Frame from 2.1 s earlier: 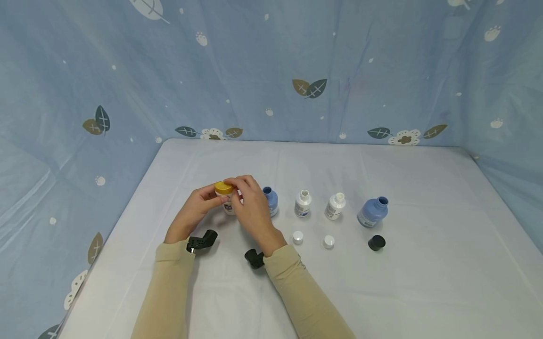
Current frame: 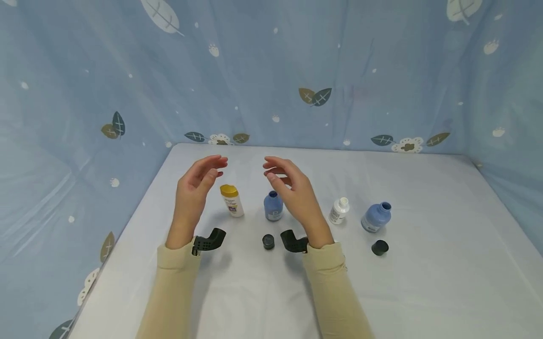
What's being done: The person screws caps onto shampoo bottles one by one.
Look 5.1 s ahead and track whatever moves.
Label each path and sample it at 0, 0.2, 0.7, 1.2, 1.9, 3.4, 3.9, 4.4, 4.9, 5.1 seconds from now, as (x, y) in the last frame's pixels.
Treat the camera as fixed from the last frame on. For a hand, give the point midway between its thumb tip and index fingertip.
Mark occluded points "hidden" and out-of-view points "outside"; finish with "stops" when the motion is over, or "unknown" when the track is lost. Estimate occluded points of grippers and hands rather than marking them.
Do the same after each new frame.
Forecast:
black round bottle cap: (268, 242) (268, 242) (268, 242) (268, 240) (272, 234) (273, 199) (274, 188) (273, 192) stops
left hand: (216, 165) (230, 168) (265, 185) (272, 191) (275, 195) stops
right hand: (263, 169) (266, 186) (265, 227) (265, 246) (269, 236) (269, 196) (272, 185) (269, 189) stops

